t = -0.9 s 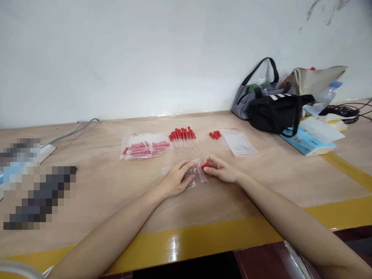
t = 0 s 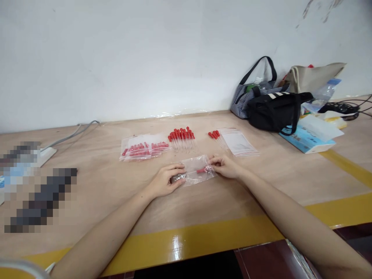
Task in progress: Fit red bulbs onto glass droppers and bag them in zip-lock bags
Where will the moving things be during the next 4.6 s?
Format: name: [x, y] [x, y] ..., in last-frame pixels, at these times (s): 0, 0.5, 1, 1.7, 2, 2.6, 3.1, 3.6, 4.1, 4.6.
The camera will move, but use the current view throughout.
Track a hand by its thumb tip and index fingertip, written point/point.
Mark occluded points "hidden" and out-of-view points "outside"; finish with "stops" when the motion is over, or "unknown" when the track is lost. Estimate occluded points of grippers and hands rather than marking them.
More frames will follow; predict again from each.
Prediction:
bunch of red-bulb glass droppers: hidden [217, 136] [225, 142] [203, 166] [201, 167] [195, 165] stops
red-bulb glass dropper: hidden hidden hidden hidden hidden [218, 136] [226, 147] [203, 166] [199, 168] hidden
right hand: [207, 167]/[206, 169] [216, 141]/[217, 139] [220, 149]/[228, 130] [208, 164]/[207, 162] [210, 162]/[208, 163] [216, 140]/[218, 139] [218, 149]/[229, 138] [208, 165]/[206, 162] [219, 144]/[218, 142] [219, 139]/[221, 129]

